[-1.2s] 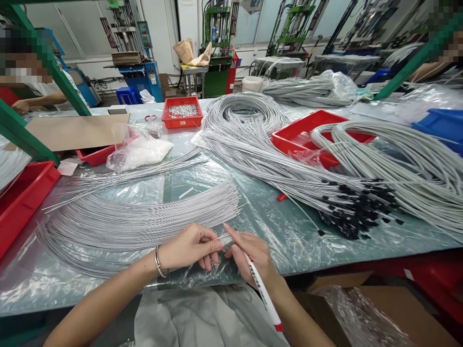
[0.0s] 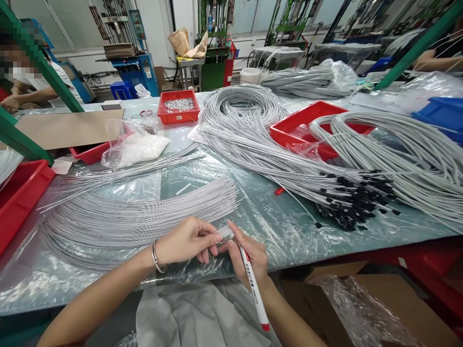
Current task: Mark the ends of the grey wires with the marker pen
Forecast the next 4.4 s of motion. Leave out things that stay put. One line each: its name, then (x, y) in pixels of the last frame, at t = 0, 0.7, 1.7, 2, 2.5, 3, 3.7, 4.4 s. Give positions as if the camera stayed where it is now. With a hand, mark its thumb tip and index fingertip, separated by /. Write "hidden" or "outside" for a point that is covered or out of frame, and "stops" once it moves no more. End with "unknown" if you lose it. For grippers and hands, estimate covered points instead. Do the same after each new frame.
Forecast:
white marker pen with red end: (254, 287) (263, 268) (265, 272) (265, 275) (268, 277) (264, 271) (256, 285) (273, 275)
small bunch of grey wires: (148, 270) (148, 273) (150, 274) (149, 277) (148, 279) (148, 277) (150, 269) (156, 263)
left hand: (229, 236)/(220, 253) (229, 245)/(226, 235) (227, 250)/(231, 233) (222, 245)/(220, 250) (227, 255)/(224, 260) (229, 252)/(218, 267) (231, 236)/(223, 250) (235, 252)/(224, 265)
right hand: (230, 242)/(229, 219) (223, 246)/(235, 254) (225, 242)/(238, 257) (226, 244)/(244, 256) (225, 248)/(242, 260) (226, 243)/(240, 257) (234, 240)/(233, 217) (232, 241)/(245, 258)

